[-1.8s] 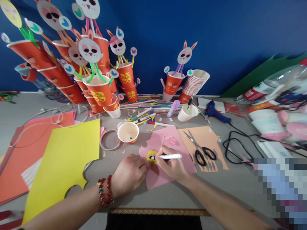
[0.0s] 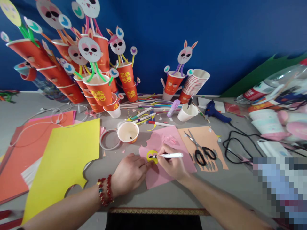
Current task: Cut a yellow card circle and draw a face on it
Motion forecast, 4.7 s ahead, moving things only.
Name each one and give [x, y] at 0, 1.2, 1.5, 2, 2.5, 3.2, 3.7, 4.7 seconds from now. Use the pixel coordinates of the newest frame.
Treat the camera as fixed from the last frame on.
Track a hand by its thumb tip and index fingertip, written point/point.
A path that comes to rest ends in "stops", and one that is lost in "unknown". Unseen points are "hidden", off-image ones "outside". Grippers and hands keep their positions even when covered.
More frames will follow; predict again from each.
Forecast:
white marker with black tip: [169, 156] [169, 156] [169, 155] [174, 152] [173, 153] stops
right hand: [158, 154]/[162, 160] [159, 153]/[162, 159] [159, 153]/[162, 159] [163, 150]/[166, 156] [163, 153]/[167, 159] stops

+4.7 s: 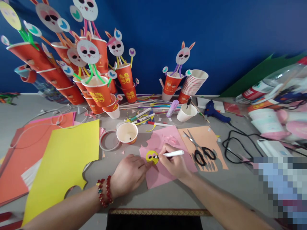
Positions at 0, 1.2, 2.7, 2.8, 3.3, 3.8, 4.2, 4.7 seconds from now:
white marker with black tip: [170, 154] [172, 154] [189, 174] [183, 178] [168, 187] [172, 182] [190, 211] [170, 134]
left hand: [148, 169]/[153, 164] [148, 169]/[154, 163] [143, 166]/[149, 153] [142, 166]/[149, 150] [146, 181]/[159, 164] [149, 176]/[158, 165] [169, 187]/[195, 184] [150, 183]/[166, 180]
right hand: [161, 154]/[164, 159] [162, 153]/[165, 159] [169, 160]/[169, 164] [165, 166]/[165, 171] [152, 180]/[151, 182] [159, 171]/[161, 175] [171, 171]/[171, 177] [172, 127]/[171, 131]

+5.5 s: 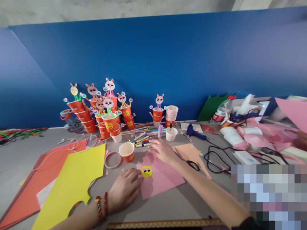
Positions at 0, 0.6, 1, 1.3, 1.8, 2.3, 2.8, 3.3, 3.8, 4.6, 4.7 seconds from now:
black and clear pen: [171, 125] [171, 125] [171, 125] [171, 125] [171, 125] [169, 126] [189, 134] [161, 164] stops
left hand: [139, 187]/[145, 181] [145, 201]/[154, 193] [149, 198]/[156, 191] [151, 197]/[155, 192] [154, 196]/[154, 190] [154, 196]/[155, 190] [150, 201]/[155, 192] [151, 196]/[154, 189] [151, 193]/[153, 188] stops
right hand: [152, 149]/[151, 149] [164, 174]/[160, 169] [183, 158]/[179, 158] [173, 155]/[170, 156] [169, 132]/[166, 130] [170, 125]/[167, 125] [177, 129]/[180, 126] [150, 169]/[152, 168] [152, 169]/[153, 171] stops

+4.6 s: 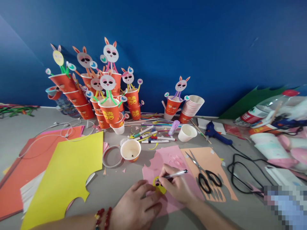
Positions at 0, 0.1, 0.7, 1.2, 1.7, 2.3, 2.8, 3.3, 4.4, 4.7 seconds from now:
left hand: [158, 212]/[162, 206] [158, 212]/[162, 206] [158, 213]/[163, 207] [156, 216]/[162, 207] [156, 216]/[162, 208] [156, 216]/[161, 208] [156, 215]/[161, 208] [156, 216]/[162, 208] stops

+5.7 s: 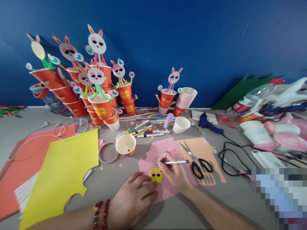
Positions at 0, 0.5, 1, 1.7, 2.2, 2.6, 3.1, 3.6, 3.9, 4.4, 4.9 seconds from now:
black and clear pen: [173, 162] [178, 165] [174, 167] [177, 166] [176, 167] [177, 167] [178, 167] [179, 167] [178, 167] [176, 168] [175, 169]
right hand: [160, 161]/[161, 166] [165, 167]/[169, 172] [163, 168]/[166, 173] [165, 166]/[168, 173] [165, 167]/[168, 173] [165, 167]/[169, 174] [166, 167]/[170, 174] [167, 167]/[170, 173] [166, 168]/[171, 174] [164, 168]/[166, 175] [164, 169]/[165, 174]

